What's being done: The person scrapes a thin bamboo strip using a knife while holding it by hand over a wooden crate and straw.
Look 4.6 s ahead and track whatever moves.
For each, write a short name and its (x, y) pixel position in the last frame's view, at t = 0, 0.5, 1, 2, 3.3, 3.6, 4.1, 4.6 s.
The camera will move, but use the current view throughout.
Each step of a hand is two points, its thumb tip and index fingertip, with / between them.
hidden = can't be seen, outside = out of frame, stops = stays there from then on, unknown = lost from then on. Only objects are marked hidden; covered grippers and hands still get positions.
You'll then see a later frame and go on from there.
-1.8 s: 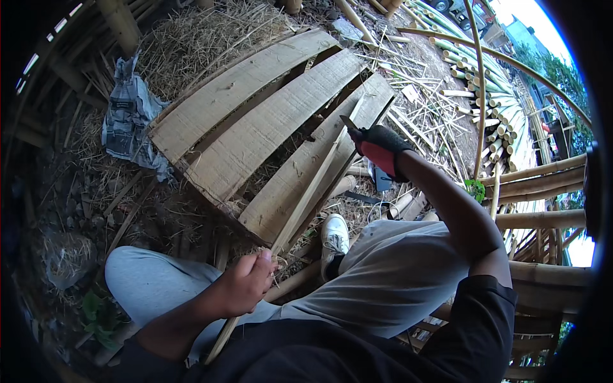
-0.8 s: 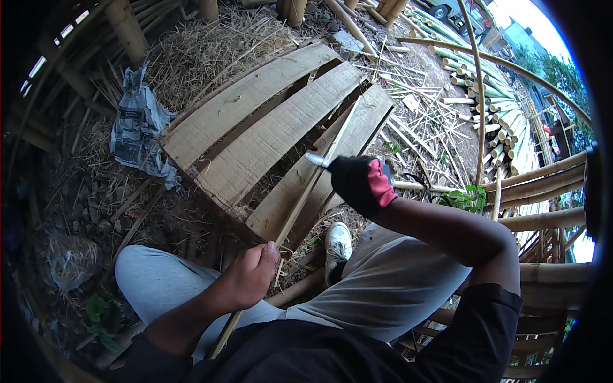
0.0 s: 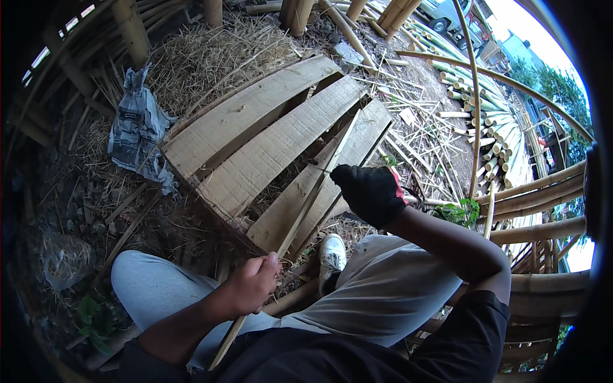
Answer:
thin bamboo strip: (290, 235) (286, 236) (280, 232) (272, 240) (265, 232) (267, 224) (240, 211) (253, 219)
small knife: (328, 171) (323, 169) (316, 154) (309, 162) (390, 75) (305, 154) (275, 123) (376, 67)
left hand: (274, 251)/(280, 273) (272, 248)/(277, 270) (265, 244)/(272, 270) (258, 254)/(263, 281) (253, 254)/(257, 285) (250, 238)/(256, 269) (224, 226)/(234, 256) (232, 238)/(242, 271)
right hand: (345, 178)/(345, 174) (339, 167)/(339, 166) (334, 151)/(333, 151) (328, 160)/(329, 158) (398, 79)/(400, 81) (323, 156)/(323, 153) (289, 123)/(291, 123) (387, 76)/(390, 75)

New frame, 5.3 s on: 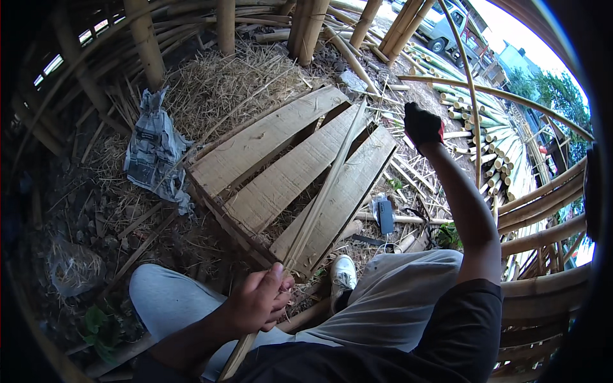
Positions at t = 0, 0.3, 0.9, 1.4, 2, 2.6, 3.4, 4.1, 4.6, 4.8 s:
thin bamboo strip: (299, 244) (300, 242) (289, 238) (284, 233) (303, 242) (315, 248) (327, 260) (317, 257) (319, 256) (319, 262)
small knife: (402, 107) (324, 197) (330, 117) (316, 167) (389, 87) (353, 184) (377, 176) (364, 174) (379, 171) (344, 212)
left hand: (283, 263)/(286, 292) (287, 256)/(290, 281) (269, 246)/(274, 275) (271, 248)/(276, 276) (271, 256)/(276, 286) (298, 268)/(298, 291) (312, 276)/(313, 299) (301, 274)/(302, 298) (303, 273)/(306, 294) (295, 261)/(309, 289)
right hand: (409, 113)/(410, 114) (342, 194)/(345, 194) (337, 127)/(336, 130) (331, 171)/(334, 170) (378, 88)/(384, 96) (371, 192)/(370, 187) (384, 184)/(386, 186) (375, 176)/(376, 176) (384, 175)/(387, 172) (352, 212)/(350, 200)

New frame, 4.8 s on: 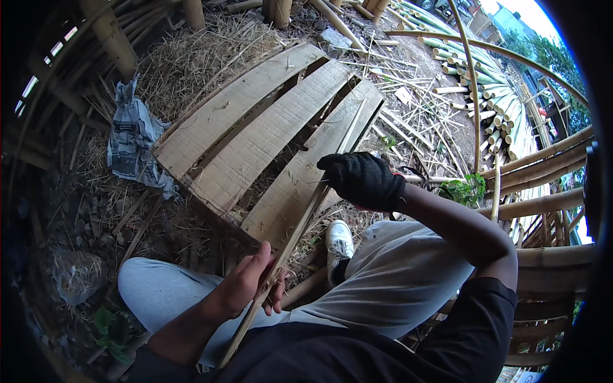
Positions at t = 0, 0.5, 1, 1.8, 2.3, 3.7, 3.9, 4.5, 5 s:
thin bamboo strip: (294, 239) (257, 216) (247, 200) (249, 198) (249, 199) (282, 184) (281, 195) (330, 203) (310, 213)
small knife: (323, 179) (337, 134) (418, 91) (398, 82) (318, 76) (389, 48) (350, 62) (345, 67) (321, 155)
left hand: (265, 242)/(286, 270) (237, 227)/(246, 263) (226, 217)/(239, 254) (230, 218)/(240, 255) (231, 217)/(244, 254) (264, 205)/(271, 237) (267, 211)/(275, 241) (316, 216)/(323, 245) (300, 223)/(308, 245)
right hand: (332, 178)/(327, 165) (337, 152)/(323, 158) (410, 94)/(406, 97) (392, 88)/(386, 87) (328, 83)/(320, 87) (376, 52)/(374, 58) (356, 65)/(351, 71) (353, 75)/(350, 80) (341, 164)/(339, 160)

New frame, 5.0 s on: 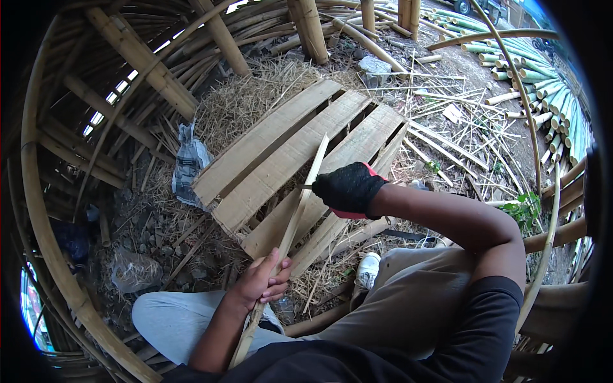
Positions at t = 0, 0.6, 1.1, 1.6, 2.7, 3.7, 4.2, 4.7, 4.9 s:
thin bamboo strip: (288, 237) (290, 241) (296, 239) (307, 243) (313, 242) (312, 240) (312, 242) (309, 244) (315, 245)
small knife: (308, 187) (302, 206) (322, 160) (382, 100) (328, 200) (340, 170) (345, 160) (340, 159) (382, 129)
left hand: (277, 245)/(284, 265) (280, 247)/(287, 269) (285, 248)/(291, 271) (285, 252)/(291, 278) (302, 251)/(308, 273) (300, 249)/(305, 272) (300, 251)/(306, 274) stops
right hand: (329, 194)/(329, 190) (318, 204)/(314, 201) (335, 153)/(336, 153) (384, 92)/(390, 97) (344, 200)/(345, 200) (352, 172)/(353, 170) (358, 158)/(359, 157) (358, 153)/(358, 152) (386, 129)/(387, 130)

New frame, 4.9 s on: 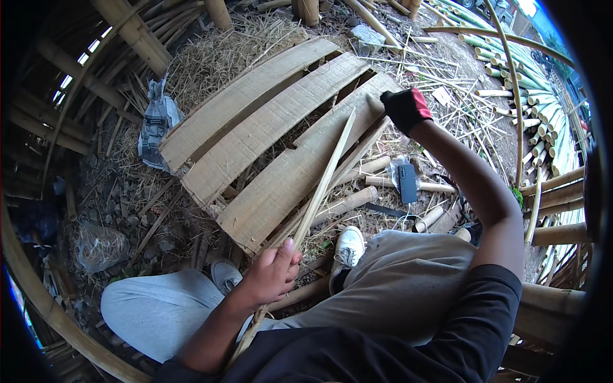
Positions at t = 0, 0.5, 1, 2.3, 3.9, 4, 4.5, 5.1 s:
thin bamboo strip: (305, 224) (302, 225) (299, 225) (302, 226) (247, 197) (251, 205) (237, 237) (252, 188)
small knife: (380, 98) (328, 152) (316, 168) (311, 191) (296, 53) (266, 74) (222, 217) (223, 237)
left hand: (290, 235)/(296, 262) (290, 235)/(294, 261) (288, 236)/(292, 262) (290, 236)/(294, 262) (295, 111)/(294, 127) (287, 95)/(305, 118) (289, 88)/(291, 114) (284, 91)/(286, 114)
right hand: (385, 99)/(385, 100) (339, 160)/(342, 161) (335, 161)/(339, 161) (329, 189)/(334, 190) (296, 74)/(289, 98) (270, 99)/(263, 131) (251, 233)/(242, 225) (236, 264)/(213, 249)

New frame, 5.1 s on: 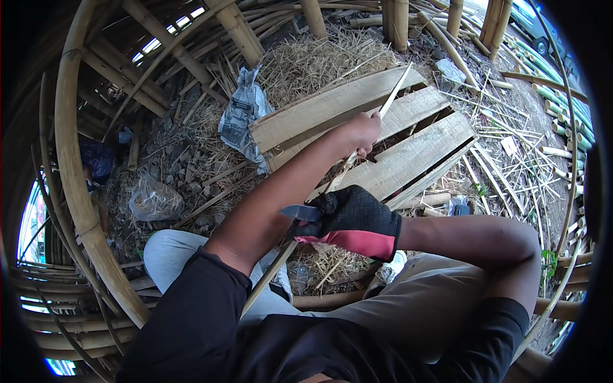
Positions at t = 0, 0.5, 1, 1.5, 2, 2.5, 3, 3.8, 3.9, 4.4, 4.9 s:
thin bamboo strip: (333, 186) (327, 186) (359, 211) (365, 210) (369, 211) (363, 217) (345, 194) (343, 189) (345, 191) (334, 190) (339, 193)
small knife: (306, 214) (420, 88) (390, 116) (381, 125) (385, 131) (386, 126) (382, 139) (319, 221) (321, 222) (419, 130) (328, 212)
left hand: (379, 110)/(378, 130) (371, 109)/(370, 130) (396, 151)/(394, 177) (117, 363)/(184, 374) outside (300, 278)/(292, 271) (295, 240)/(304, 263) (302, 234)/(308, 255) (303, 235)/(308, 256) (290, 243)/(294, 266) (301, 239)/(305, 258)
right hand: (309, 239)/(294, 221) (397, 103)/(393, 107) (386, 127)/(397, 125) (379, 136)/(390, 132) (387, 142)/(395, 140) (390, 142)/(384, 125) (395, 141)/(387, 128) (348, 222)/(349, 213) (346, 220)/(349, 215) (426, 143)/(427, 141) (350, 212)/(356, 208)

